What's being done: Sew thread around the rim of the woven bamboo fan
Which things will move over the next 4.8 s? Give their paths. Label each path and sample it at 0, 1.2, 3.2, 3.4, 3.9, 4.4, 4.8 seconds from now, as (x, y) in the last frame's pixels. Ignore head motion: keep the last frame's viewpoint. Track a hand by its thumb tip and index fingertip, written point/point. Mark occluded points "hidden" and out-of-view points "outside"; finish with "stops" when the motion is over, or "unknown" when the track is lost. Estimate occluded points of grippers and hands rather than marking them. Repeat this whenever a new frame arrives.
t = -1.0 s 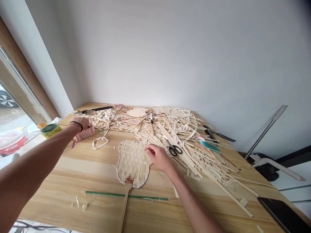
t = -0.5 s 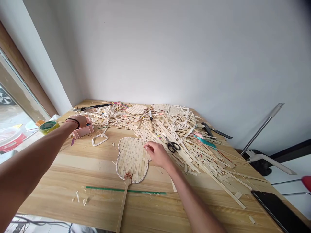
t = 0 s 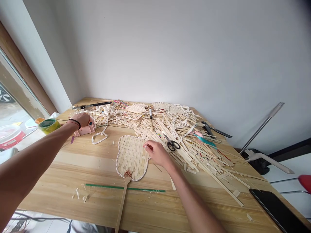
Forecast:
small brown needle tube: hidden hidden (100, 114) (115, 130) (132, 146) (135, 141) (143, 141)
left hand: (92, 123)/(91, 120) (91, 119)/(89, 117) (102, 115)/(99, 118) (115, 132)/(115, 133) (128, 146)/(129, 149) (130, 148)/(130, 152) (122, 141)/(122, 148)
right hand: (145, 146)/(143, 149) (145, 147)/(143, 151) (145, 145)/(142, 145) (139, 148)/(138, 137) (134, 149)/(131, 145) (138, 143)/(136, 142) (144, 138)/(145, 139)

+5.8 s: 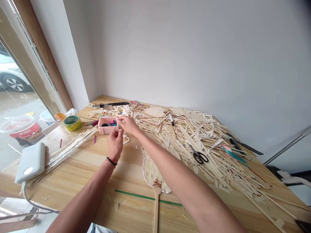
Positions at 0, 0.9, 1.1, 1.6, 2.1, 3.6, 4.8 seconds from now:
thin pale sewing thread: hidden hidden hidden hidden hidden (187, 172) (172, 163)
left hand: (123, 129)/(123, 135) (155, 153)/(150, 158) (160, 155)/(156, 160) (166, 158)/(162, 164) (158, 157)/(155, 160) (162, 163)/(155, 172) (165, 166)/(160, 177)
right hand: (116, 122)/(117, 122) (141, 136)/(142, 141) (156, 145)/(153, 149) (159, 169)/(158, 168) (168, 165)/(166, 170) (200, 184)/(188, 183) (170, 161)/(173, 152)

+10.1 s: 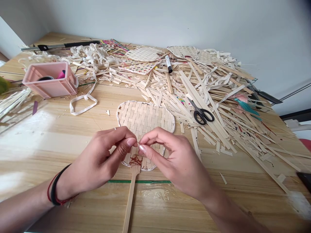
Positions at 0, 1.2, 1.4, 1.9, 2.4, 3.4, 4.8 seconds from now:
sewing needle: (137, 141) (141, 144) (140, 144) (141, 148) (143, 146) (144, 145) (137, 144)
thin pale sewing thread: (138, 143) (142, 146) (140, 145) (141, 149) (141, 148) (141, 149) (136, 143)
left hand: (135, 141)/(132, 155) (139, 145)/(138, 152) (136, 145)/(137, 152) (138, 151)/(139, 158) (136, 150)/(137, 157) (136, 154)/(138, 162) (134, 141)/(134, 150)
right hand: (140, 145)/(140, 147) (145, 143)/(143, 154) (144, 145)/(143, 154) (145, 150)/(144, 157) (148, 145)/(149, 151) (149, 141)/(148, 146) (140, 145)/(141, 155)

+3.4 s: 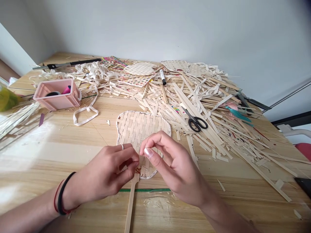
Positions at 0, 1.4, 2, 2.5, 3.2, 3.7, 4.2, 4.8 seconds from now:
sewing needle: (141, 153) (136, 152) (135, 154) (134, 156) (134, 156) (138, 150) (140, 146) (146, 139)
thin pale sewing thread: (139, 157) (134, 151) (134, 151) (133, 153) (132, 149) (134, 148) (135, 149) (142, 158)
left hand: (135, 162)/(137, 170) (133, 149)/(133, 158) (130, 151)/(132, 160) (131, 152)/(133, 160) (131, 143)/(128, 152) (130, 145)/(130, 156) (131, 145)/(130, 157) (142, 166)/(135, 180)
right hand: (145, 149)/(145, 154) (139, 153)/(140, 162) (138, 155)/(138, 163) (137, 158)/(133, 163) (138, 157)/(135, 162) (143, 151)/(139, 155) (144, 149)/(141, 154) (151, 143)/(148, 147)

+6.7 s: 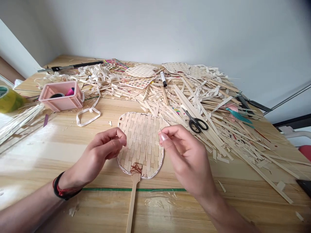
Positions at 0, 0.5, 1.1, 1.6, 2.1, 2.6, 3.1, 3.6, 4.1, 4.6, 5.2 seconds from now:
sewing needle: (160, 131) (187, 119) (192, 117) (175, 123) (158, 134) (144, 144) (141, 149) (155, 135) (165, 125) (168, 124) (164, 122)
thin pale sewing thread: (134, 142) (114, 150) (112, 151) (113, 151) (113, 151) (139, 146) (138, 151) (146, 159) (150, 170) stops
left hand: (127, 139)/(120, 149) (117, 131)/(114, 138) (107, 127)/(103, 130) (94, 118)/(99, 108) (90, 113)/(96, 116) (127, 139)/(131, 136) (133, 151)/(137, 157) (137, 170)/(139, 183) (125, 222)/(121, 229) outside/(92, 230) outside
right hand: (160, 135)/(160, 140) (185, 122)/(184, 125) (188, 120)/(186, 124) (175, 124)/(171, 129) (159, 137)/(158, 143) (148, 145)/(146, 152) (146, 150)/(145, 160) (158, 137)/(156, 143) (165, 129)/(163, 135) (168, 127)/(166, 131) (165, 126)/(164, 128)

